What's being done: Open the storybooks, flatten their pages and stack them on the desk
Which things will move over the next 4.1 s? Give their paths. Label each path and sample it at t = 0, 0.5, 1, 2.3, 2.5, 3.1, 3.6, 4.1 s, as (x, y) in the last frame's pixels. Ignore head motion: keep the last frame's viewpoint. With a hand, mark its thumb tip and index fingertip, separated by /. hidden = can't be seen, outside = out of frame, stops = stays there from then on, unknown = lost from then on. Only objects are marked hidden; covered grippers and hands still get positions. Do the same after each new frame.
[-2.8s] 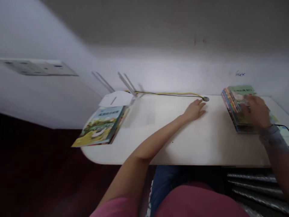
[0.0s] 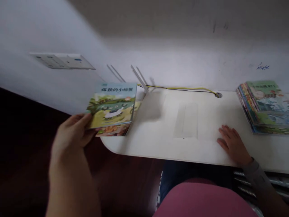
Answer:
light blue crab storybook: hidden (212, 112) hidden (181, 120) (181, 120) (191, 118) stops
right hand: (217, 141)/(216, 130) (219, 126)/(221, 117) unknown

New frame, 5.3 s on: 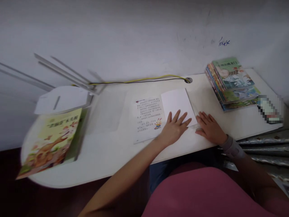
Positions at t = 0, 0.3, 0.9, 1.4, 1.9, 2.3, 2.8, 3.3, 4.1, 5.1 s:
left hand: (186, 128)/(191, 120) (185, 129)/(191, 123) (191, 135)/(194, 125) (190, 122)/(192, 114) (185, 103)/(181, 99) (185, 104)/(182, 99) (186, 104)/(186, 96) (178, 138)/(177, 118) unknown
right hand: (196, 132)/(196, 117) (196, 131)/(197, 117) (196, 132)/(196, 116) (197, 129)/(195, 117) (196, 126)/(195, 116) (195, 126)/(193, 115) (196, 126)/(193, 115) (200, 125)/(199, 109) (200, 126)/(197, 112) (200, 126)/(197, 112)

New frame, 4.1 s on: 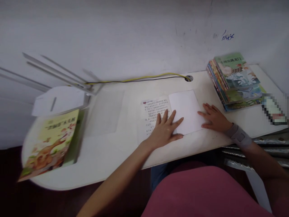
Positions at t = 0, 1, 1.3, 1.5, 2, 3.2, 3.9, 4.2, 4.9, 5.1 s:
clear plastic book cover: (184, 113) (184, 113) (184, 113) (184, 113) (183, 113) (176, 116) (173, 116) (173, 117) (175, 117) (177, 117)
right hand: (201, 126)/(198, 112) (201, 126)/(198, 112) (201, 126)/(198, 112) (201, 126)/(198, 112) (201, 125)/(198, 112) (199, 124)/(197, 112) (170, 137)/(170, 118) (171, 136)/(173, 116) stops

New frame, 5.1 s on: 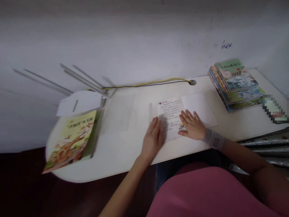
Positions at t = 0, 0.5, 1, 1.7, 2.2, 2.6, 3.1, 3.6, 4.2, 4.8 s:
light blue crab storybook: (183, 116) (183, 117) (188, 113) (187, 114) (188, 113) (192, 113) (189, 114) (193, 114) stops
clear plastic book cover: (182, 116) (184, 115) (184, 115) (166, 118) (162, 119) stops
left hand: (162, 130)/(161, 120) (157, 120)/(164, 121) (189, 125)/(190, 115) (172, 130)/(165, 119) (171, 132)/(167, 118) (172, 131)/(167, 120) (176, 133)/(167, 119) (177, 134)/(167, 120) (178, 134)/(168, 119) unknown
right hand: (177, 133)/(179, 116) (178, 133)/(178, 116) (211, 106)/(202, 101) (207, 110)/(206, 98) (177, 134)/(170, 121) (184, 130)/(180, 118) (176, 129)/(172, 118) (177, 105)/(175, 97) (177, 107)/(177, 103) (174, 108)/(174, 102)

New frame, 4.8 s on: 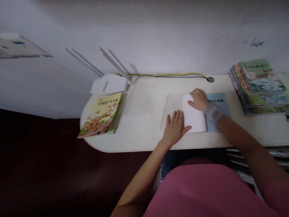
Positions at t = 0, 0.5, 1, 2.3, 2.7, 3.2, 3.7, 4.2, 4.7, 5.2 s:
light blue crab storybook: (206, 113) (206, 114) (204, 115) (201, 113) stops
clear plastic book cover: (177, 112) (178, 112) (177, 112) (176, 113) (179, 114) (183, 114) (184, 114) (182, 116) (184, 114) (184, 115)
right hand: (189, 102)/(190, 97) (194, 115)/(196, 98) (190, 115)/(193, 100) (184, 118)/(191, 102) (187, 116)/(191, 107) (193, 115)/(192, 111) (180, 119)/(177, 112) (167, 102)/(166, 92) (167, 108)/(165, 98) (164, 110)/(162, 102)

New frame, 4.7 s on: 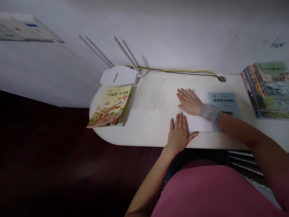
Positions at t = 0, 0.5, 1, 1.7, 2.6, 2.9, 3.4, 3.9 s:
light blue crab storybook: (211, 112) (211, 112) (210, 110) (218, 110) (219, 110) (220, 110) (219, 112) (219, 113)
clear plastic book cover: (193, 112) (193, 112) (190, 109) (201, 110) (218, 110) (219, 110) (218, 112) (218, 113)
left hand: (198, 133)/(184, 117) (198, 133)/(185, 117) (175, 125)/(172, 117) (191, 116)/(191, 108) (237, 128)/(230, 109) (235, 129)/(232, 112) (235, 119)/(224, 105) unknown
right hand: (178, 104)/(175, 94) (173, 106)/(171, 97) (173, 97)/(172, 89) (197, 88)/(186, 93) (235, 112)/(227, 107) (224, 117)/(218, 106) (220, 101)/(218, 94) (232, 128)/(231, 117)

